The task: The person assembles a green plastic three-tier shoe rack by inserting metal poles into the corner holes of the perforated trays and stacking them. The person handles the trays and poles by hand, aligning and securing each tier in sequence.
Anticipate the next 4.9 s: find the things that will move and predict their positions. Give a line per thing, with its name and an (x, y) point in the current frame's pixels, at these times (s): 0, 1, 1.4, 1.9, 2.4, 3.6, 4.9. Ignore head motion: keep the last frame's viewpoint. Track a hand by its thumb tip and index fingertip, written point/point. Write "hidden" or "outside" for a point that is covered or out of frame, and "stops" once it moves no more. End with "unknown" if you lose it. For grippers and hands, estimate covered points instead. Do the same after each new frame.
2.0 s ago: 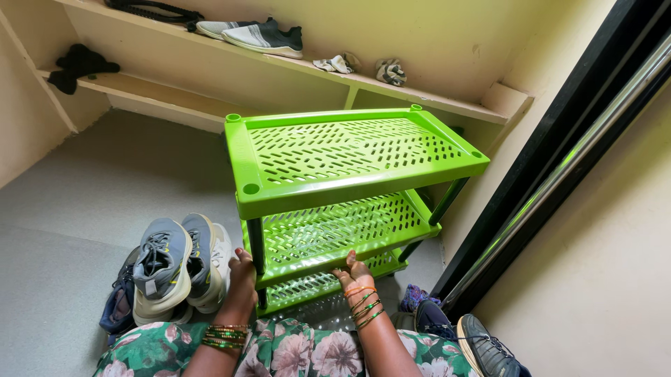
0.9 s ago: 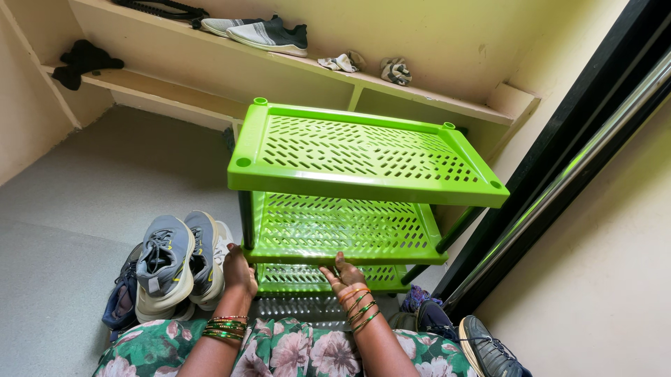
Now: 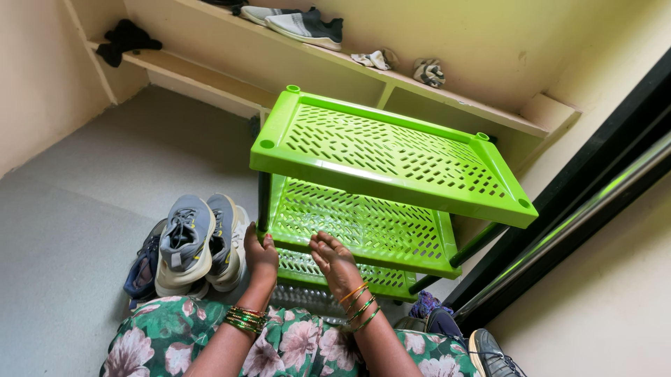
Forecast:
green perforated plastic tray: (390, 153) (395, 161) (402, 164) (409, 161) (408, 163) (414, 168) (392, 178)
green two-tier rack base: (356, 232) (353, 237) (360, 240) (364, 240) (363, 242) (366, 244) (365, 251)
dark metal pole: (263, 202) (257, 203) (260, 205) (258, 201) (257, 201) (261, 198) (259, 220)
left hand: (267, 236)/(253, 226) (259, 242)/(252, 230) (268, 243)/(254, 226) (265, 245)/(258, 223) (263, 244)/(262, 224) (267, 249)/(267, 232) (256, 227)/(265, 226)
right hand: (321, 245)/(318, 234) (298, 237)/(296, 226) (276, 237)/(279, 221) (259, 228)/(266, 209) (246, 211)/(258, 227) (247, 214)/(262, 227) (250, 231)/(261, 216)

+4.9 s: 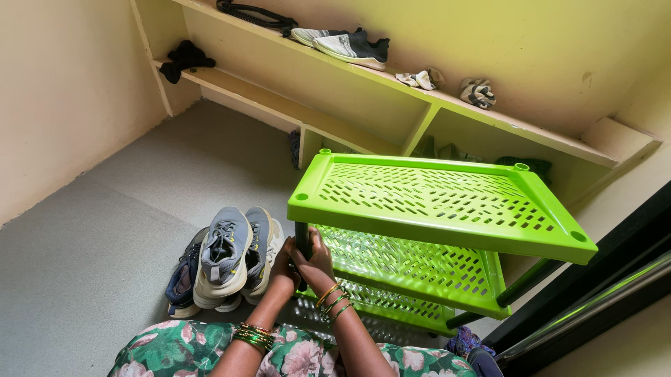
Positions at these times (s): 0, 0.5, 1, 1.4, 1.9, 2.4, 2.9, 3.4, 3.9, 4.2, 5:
green perforated plastic tray: (432, 199) (428, 200) (423, 201) (415, 201) (413, 210) (410, 209) (389, 208) (386, 207) (392, 207) (392, 211) (358, 231)
green two-tier rack base: (401, 274) (405, 278) (400, 272) (395, 270) (392, 279) (391, 278) (374, 281) (371, 276) (373, 271) stops
dark metal pole: (302, 243) (306, 252) (355, 303) stops
dark metal pole: (529, 283) (530, 281) (532, 280) (525, 281) (526, 289) (523, 290) (501, 303) (502, 303) (509, 297) (506, 295) (493, 281)
left hand: (290, 240)/(299, 239) (298, 259)/(293, 242) (331, 269)/(313, 240) (356, 293)/(358, 261) (361, 291)/(357, 262) (353, 285)/(352, 260) (326, 285)/(325, 252) (394, 323)/(405, 289) (426, 324)/(438, 296) (454, 325)/(456, 297) (457, 324)/(468, 305)
right hand: (287, 246)/(299, 231) (306, 246)/(313, 234) (350, 253)/(353, 244) (368, 274)/(372, 260) (407, 307)/(413, 271) (410, 306)/(400, 268) (391, 301)/(378, 270) (402, 306)/(409, 280) (459, 313)/(462, 305) (493, 303)/(516, 302) (477, 281)/(477, 287)

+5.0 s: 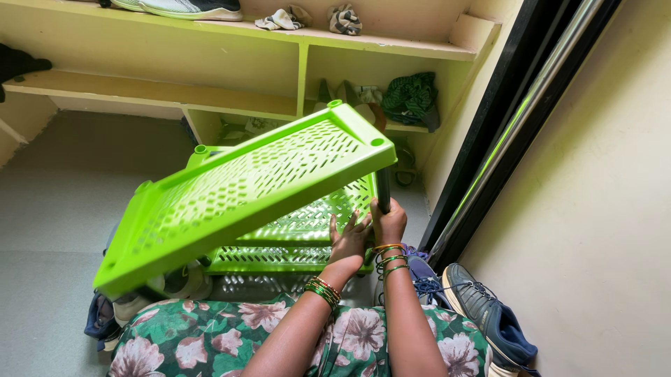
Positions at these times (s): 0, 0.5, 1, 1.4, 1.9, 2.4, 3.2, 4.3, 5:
green perforated plastic tray: (246, 194) (221, 201) (210, 201) (190, 210) (205, 213) (208, 213) (285, 193) (297, 197) (297, 179)
green two-tier rack base: (288, 225) (289, 221) (279, 215) stops
dark metal pole: (155, 294) (155, 294) (155, 294) (155, 294) (155, 294) (155, 294) (155, 294) (155, 294) (191, 241)
dark metal pole: (384, 194) (365, 195) (346, 198) (314, 215) (291, 202) stops
left hand: (369, 243)/(374, 223) (357, 237)/(365, 230) (319, 235)/(302, 206) (217, 220)/(238, 206) (258, 237)/(269, 232) (264, 240)/(276, 238) (330, 231)/(346, 238) (280, 238)/(271, 249) (212, 240)/(197, 248)
right hand: (373, 200)/(375, 205) (359, 209)/(363, 207) (344, 212)/(348, 213) (323, 228)/(329, 229) (335, 239)/(339, 217) (344, 227)/(330, 209) (402, 212)/(394, 213) (372, 245)/(355, 213) (344, 226)/(336, 204)

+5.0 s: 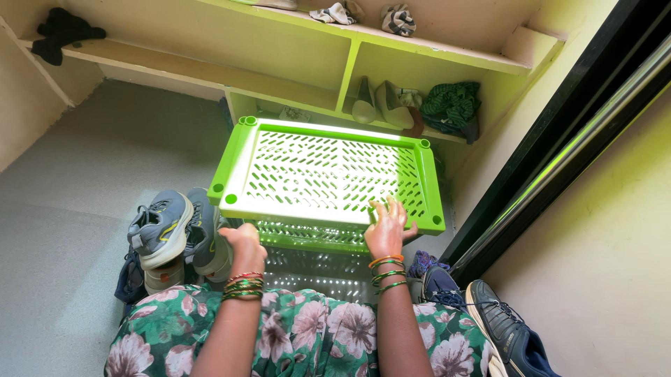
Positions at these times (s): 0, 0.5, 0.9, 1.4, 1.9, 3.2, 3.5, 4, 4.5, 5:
green perforated plastic tray: (333, 175) (340, 172) (342, 169) (355, 168) (363, 166) (352, 167) (358, 172) (358, 169) (357, 165) (353, 163)
dark metal pole: (236, 224) (237, 227) (239, 230) (242, 235) (266, 245) (247, 245) (246, 257) (254, 237) (216, 232) (262, 231)
left hand: (242, 224)/(226, 230) (247, 224)/(236, 200) (255, 207)/(243, 199) (269, 209)/(257, 201) (285, 214)/(265, 203) (262, 191)/(267, 185) (264, 188)/(274, 192) (265, 181)/(272, 180) (272, 171)/(284, 170) (270, 171)/(278, 169)
right hand: (376, 228)/(371, 205) (310, 232)/(292, 228) (306, 225)/(287, 215) (276, 243)/(276, 228) (268, 239)/(271, 223) (258, 248)/(262, 236) (253, 253)/(253, 250) (261, 239)/(265, 240) (285, 229)/(263, 227) (275, 241)/(285, 228)

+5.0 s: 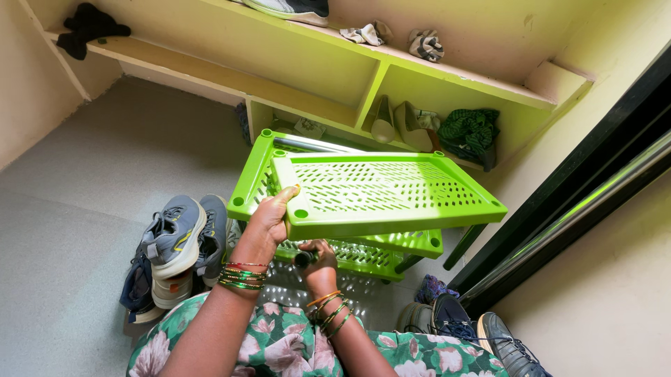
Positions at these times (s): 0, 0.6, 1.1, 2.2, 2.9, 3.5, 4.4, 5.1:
green perforated plastic tray: (377, 188) (373, 187) (353, 185) (354, 180) (344, 181) stops
dark metal pole: (305, 260) (336, 278) (401, 265) (378, 262) (381, 277) (353, 256) (302, 262) (299, 252)
left hand: (295, 189)/(302, 187) (288, 187)/(294, 184) (270, 186)/(276, 189) (306, 233)/(309, 195) (287, 228)/(298, 201) (344, 254)/(344, 224) (302, 262)/(312, 261) (302, 275)/(301, 277)
right hand: (292, 259)/(303, 247) (354, 241)/(357, 240) (425, 232)/(425, 232) (391, 231)/(389, 230) (371, 240)/(376, 232) (359, 237)/(358, 229) (322, 280)/(324, 273) (297, 281)/(300, 277)

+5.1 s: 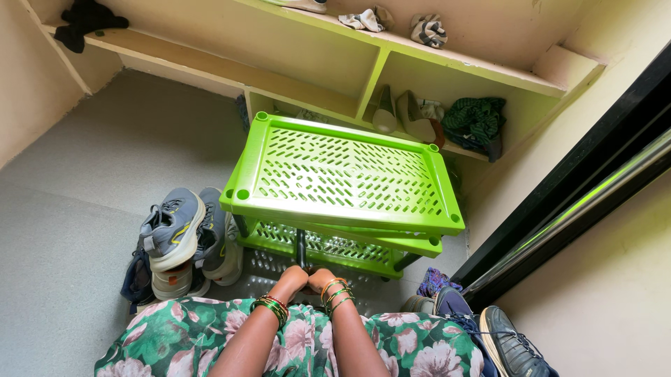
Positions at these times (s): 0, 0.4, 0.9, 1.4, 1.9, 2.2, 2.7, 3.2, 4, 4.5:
dark metal pole: (301, 251) (292, 249) (271, 244) (258, 241) stops
left hand: (305, 274)/(304, 276) (298, 267)/(291, 269) (275, 258)/(271, 265) (263, 242)/(254, 245) (260, 242)/(246, 243) (265, 251)/(261, 259) (323, 247)/(318, 241) (355, 240)/(355, 251) (352, 239)/(352, 256) (347, 231)/(352, 247)
right hand: (299, 281)/(303, 277) (289, 275)/(291, 271) (275, 271)/(270, 251) (272, 268)/(273, 249) (276, 268)/(273, 250) (280, 267)/(280, 251) (347, 250)/(352, 240) (440, 265)/(440, 260) (447, 253)/(449, 243) (442, 245)/(450, 233)

